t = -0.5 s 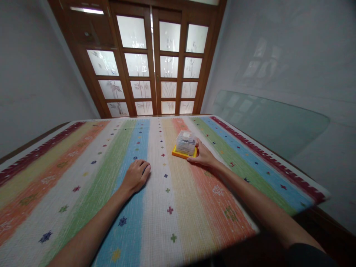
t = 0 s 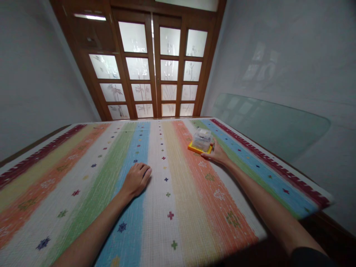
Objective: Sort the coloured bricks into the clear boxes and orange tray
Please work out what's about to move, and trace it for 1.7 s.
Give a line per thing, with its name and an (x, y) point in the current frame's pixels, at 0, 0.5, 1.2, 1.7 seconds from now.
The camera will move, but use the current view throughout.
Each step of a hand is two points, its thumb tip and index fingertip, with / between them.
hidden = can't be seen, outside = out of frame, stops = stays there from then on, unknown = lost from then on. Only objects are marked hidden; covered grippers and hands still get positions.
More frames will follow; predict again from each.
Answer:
left hand: (150, 170)/(151, 172) (151, 169)/(153, 168) (158, 183)/(159, 169) (160, 185)/(161, 170)

